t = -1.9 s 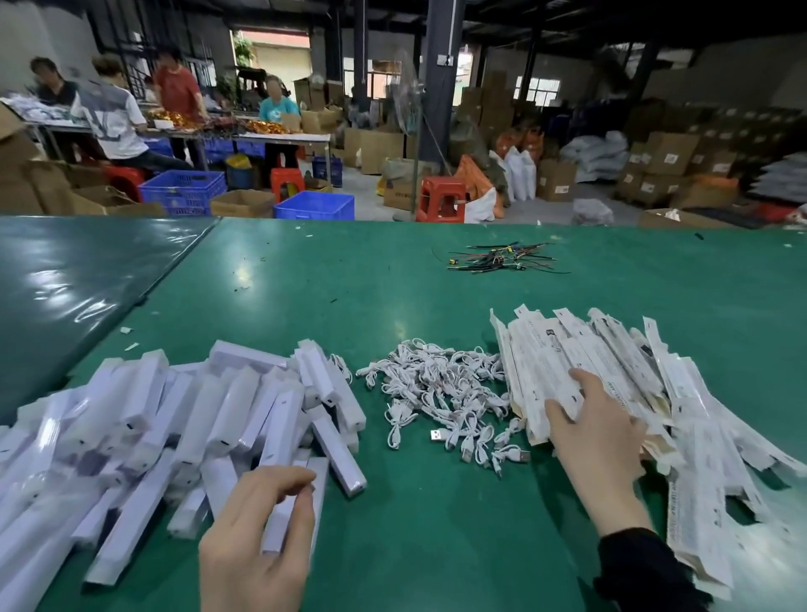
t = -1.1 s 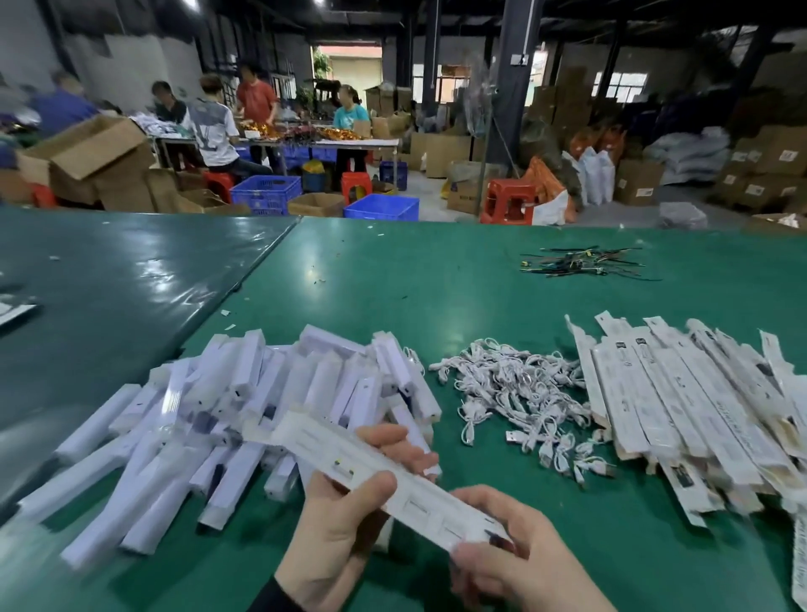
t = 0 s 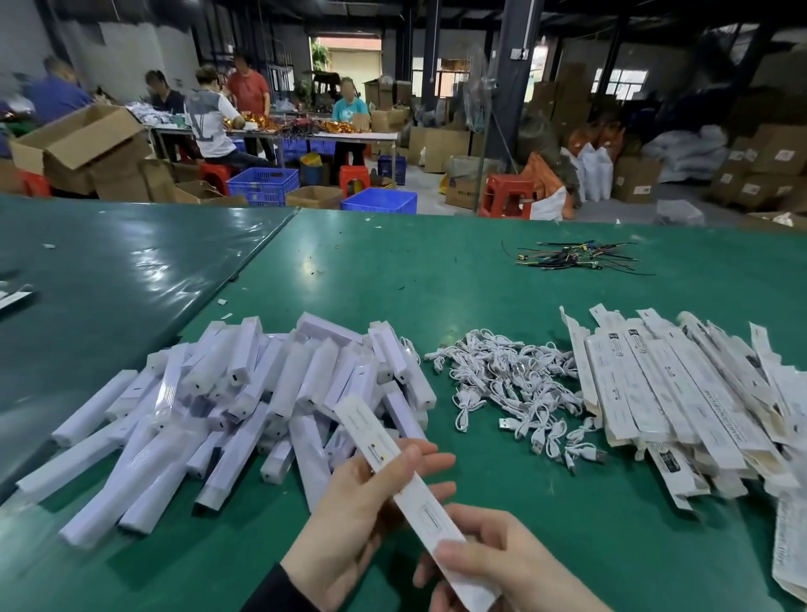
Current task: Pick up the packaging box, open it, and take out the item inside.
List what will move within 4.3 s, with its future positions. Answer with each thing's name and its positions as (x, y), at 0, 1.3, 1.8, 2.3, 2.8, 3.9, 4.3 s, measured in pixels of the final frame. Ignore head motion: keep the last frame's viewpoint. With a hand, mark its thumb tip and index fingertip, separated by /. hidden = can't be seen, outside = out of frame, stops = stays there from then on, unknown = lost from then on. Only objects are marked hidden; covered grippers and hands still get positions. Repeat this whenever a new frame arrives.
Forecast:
long white printed packaging box: (415, 500) (461, 541) (438, 548) (455, 552) (462, 561) (455, 578) (445, 577)
left hand: (421, 451)/(428, 449) (462, 508)/(436, 418) (476, 535)/(456, 463) (476, 537)/(453, 483) (483, 538)/(465, 492) (493, 551)/(472, 506) (481, 539)/(459, 470)
right hand: (417, 569)/(385, 535) (462, 549)/(448, 472) (460, 516)/(463, 470) (468, 497)/(468, 492) (489, 467)/(470, 458) (476, 517)/(463, 495) (470, 482)/(454, 482)

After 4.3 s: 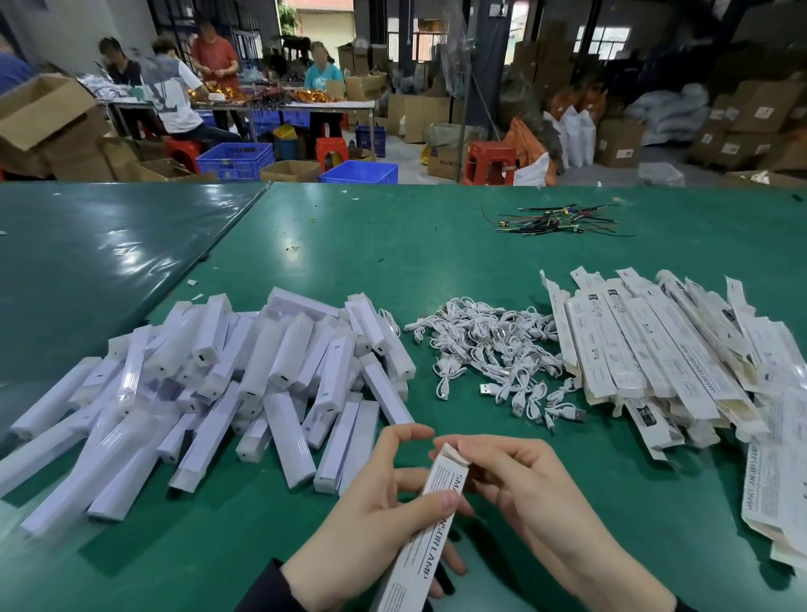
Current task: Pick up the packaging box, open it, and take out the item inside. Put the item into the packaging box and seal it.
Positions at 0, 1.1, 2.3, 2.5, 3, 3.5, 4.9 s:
long white printed packaging box: (422, 540) (385, 538) (380, 463) (373, 474) (316, 455) (356, 462) (372, 504)
white LED light bar: (386, 391) (386, 391) (386, 391) (386, 391) (386, 391) (498, 394) (510, 373)
left hand: (459, 501)/(438, 436) (444, 468)/(465, 457) (407, 415)/(399, 403) (399, 422)/(384, 432) (323, 372)/(335, 415) (369, 405)/(406, 403) (404, 452)/(450, 437)
right hand: (446, 447)/(432, 447) (429, 486)/(410, 457) (392, 550)/(364, 536) (390, 556)/(364, 555) (383, 400)/(388, 371) (491, 381)/(476, 366) (545, 354)/(527, 332)

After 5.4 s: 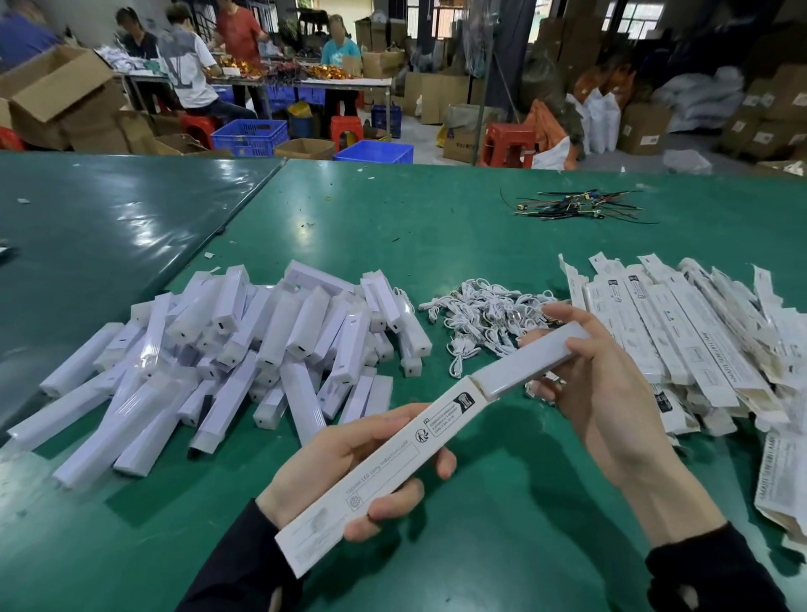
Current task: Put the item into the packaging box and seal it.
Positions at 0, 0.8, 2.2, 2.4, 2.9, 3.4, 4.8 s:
long white printed packaging box: (382, 473) (409, 499) (396, 477) (393, 477) (394, 477) (420, 470) (465, 473)
white LED light bar: (530, 360) (572, 364) (505, 383) (501, 382) (495, 380) (513, 366) (584, 361)
left hand: (423, 427)/(468, 418) (441, 453)/(476, 447) (427, 433)/(457, 452) (422, 431)/(459, 447) (429, 441)/(470, 434) (445, 457)/(483, 432) (475, 497)/(502, 438)
right hand: (564, 340)/(539, 315) (603, 306)/(592, 325) (514, 345)/(496, 342) (515, 346)/(512, 319) (503, 406)/(485, 368) (547, 359)/(516, 349) (619, 313)/(616, 314)

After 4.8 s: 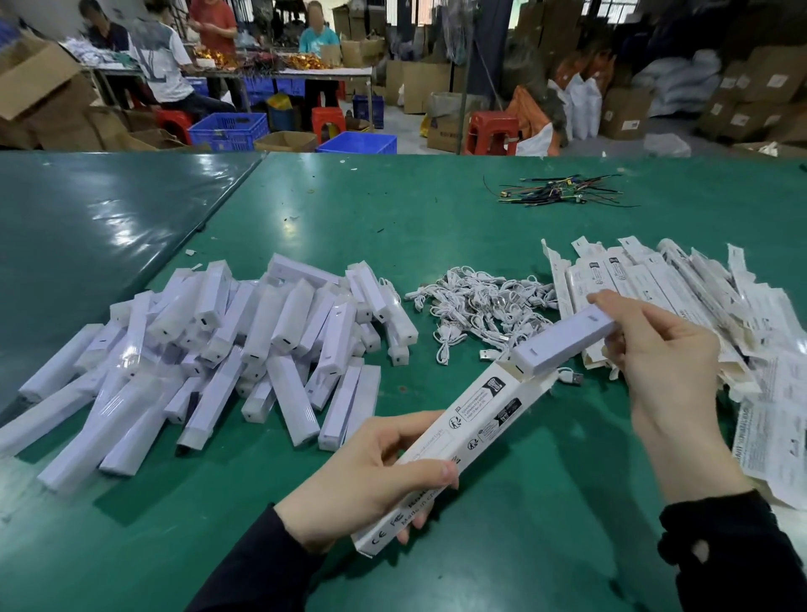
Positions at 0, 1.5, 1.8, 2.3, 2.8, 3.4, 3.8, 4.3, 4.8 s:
long white printed packaging box: (451, 454) (440, 435) (443, 442) (439, 445) (424, 417) (403, 393) (387, 390) (403, 400) (396, 396)
white LED light bar: (562, 339) (552, 346) (556, 350) (518, 358) hidden hidden hidden hidden hidden
coiled white USB cable: (567, 376) (567, 376) (567, 376) hidden hidden (555, 370) (539, 376) (443, 433) (445, 430)
left hand: (461, 477)/(487, 419) (454, 466)/(475, 398) (459, 470)/(482, 399) (456, 455)/(458, 372) (440, 435)/(444, 364) (416, 403)/(410, 347) (402, 411)/(404, 392) (437, 442)/(438, 397) (443, 442)/(434, 397)
right hand: (598, 292)/(595, 294) (601, 282)/(596, 275) (607, 282)/(600, 276) (545, 303)/(543, 299) (491, 334)/(465, 376) (526, 357)/(539, 368) (521, 355)/(524, 357) (434, 430)/(430, 416) (429, 410)/(396, 420)

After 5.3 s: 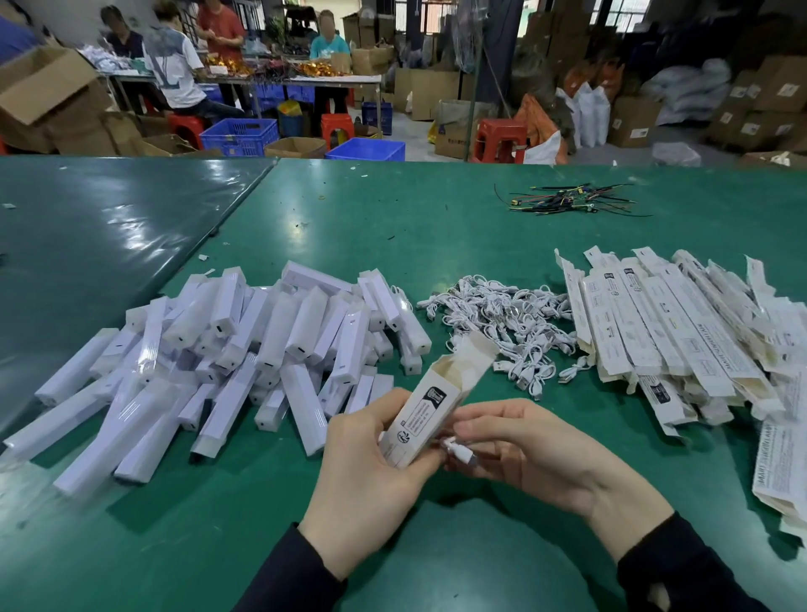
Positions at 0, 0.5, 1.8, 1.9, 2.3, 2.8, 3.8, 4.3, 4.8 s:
long white printed packaging box: (420, 416) (417, 413) (397, 439) (399, 440) (400, 442) (399, 443) (405, 451) (394, 438) (401, 448)
coiled white USB cable: (456, 449) (451, 430) (470, 396) (473, 391) (474, 390) (494, 392) (482, 399) (466, 388) hidden
left hand: (446, 447)/(449, 410) (447, 444)/(449, 408) (424, 440)/(423, 423) (428, 441)/(427, 422) (428, 444)/(429, 425) (413, 448)/(425, 427) (428, 451)/(435, 433) (404, 447)/(418, 429) (418, 450)/(429, 417)
right hand: (449, 437)/(425, 433) (445, 450)/(433, 439) (481, 395)/(474, 382) (484, 388)/(477, 376) (486, 381)/(479, 372) (498, 379)/(488, 378) (474, 386)/(474, 384) (473, 407)/(465, 377) (454, 407)/(456, 398)

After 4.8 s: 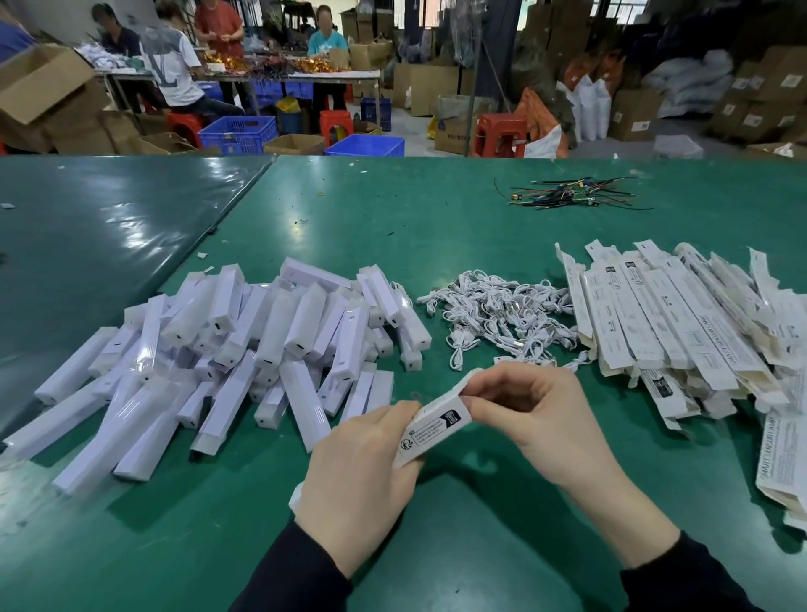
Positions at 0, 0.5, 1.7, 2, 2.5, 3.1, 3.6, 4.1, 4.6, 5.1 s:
long white printed packaging box: (401, 445) (431, 448) (437, 496) (427, 495) (431, 489) (365, 455) (380, 414) (420, 391) (463, 418) (654, 380)
left hand: (418, 447)/(430, 414) (445, 438)/(422, 335) (469, 449)/(449, 396) (464, 441)/(441, 393) (444, 401)/(433, 362) (329, 355)/(358, 341) (355, 366)/(342, 331) (373, 376)/(376, 369) (491, 465)/(443, 445) (527, 510)/(508, 493)
right hand: (454, 403)/(456, 395) (466, 368)/(458, 342) (466, 382)/(443, 379) (461, 382)/(442, 385) (444, 407)/(434, 355) (398, 488)/(399, 391) (406, 457)/(392, 400) (495, 365)/(453, 379) (472, 386)/(467, 370) (650, 421)/(649, 385)

